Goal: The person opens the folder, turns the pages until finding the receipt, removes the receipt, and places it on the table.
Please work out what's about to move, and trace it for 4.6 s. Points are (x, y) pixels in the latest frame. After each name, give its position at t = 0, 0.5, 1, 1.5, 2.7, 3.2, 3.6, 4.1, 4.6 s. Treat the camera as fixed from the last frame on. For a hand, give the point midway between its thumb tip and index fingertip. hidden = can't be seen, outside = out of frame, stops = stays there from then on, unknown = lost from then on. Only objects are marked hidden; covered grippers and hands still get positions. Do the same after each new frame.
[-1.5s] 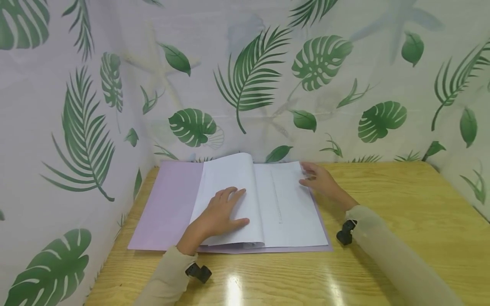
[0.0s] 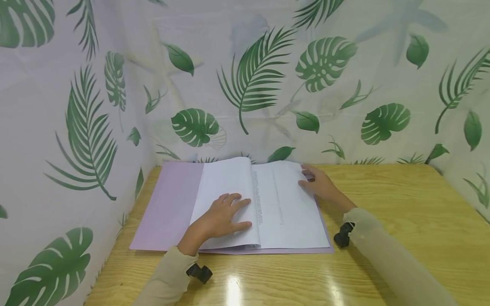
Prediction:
white paper page: (288, 206) (288, 205) (287, 205) (287, 203) (275, 206) (262, 195) (246, 188) (235, 195) (227, 201)
left hand: (257, 207) (258, 208) (257, 208) (256, 208) (254, 204) (252, 202) (240, 192) (235, 174) (254, 198)
right hand: (303, 171) (303, 172) (302, 171) (303, 165) (290, 192) (276, 195) (267, 193) (264, 192) (261, 191)

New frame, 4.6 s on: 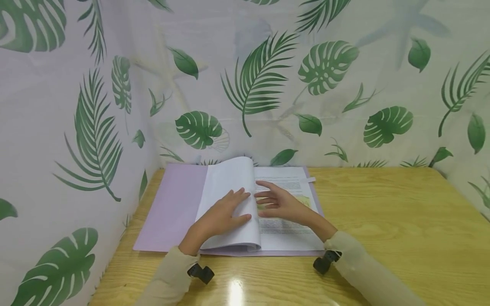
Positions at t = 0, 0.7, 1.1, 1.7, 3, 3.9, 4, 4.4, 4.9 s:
yellow receipt: (285, 207) (285, 207) (285, 207) (290, 206) (314, 191) (363, 196) (363, 196) (356, 197) (357, 200)
right hand: (264, 193) (280, 185) (297, 188) (307, 196) (332, 172) (379, 174) (379, 175) (374, 179) (374, 183)

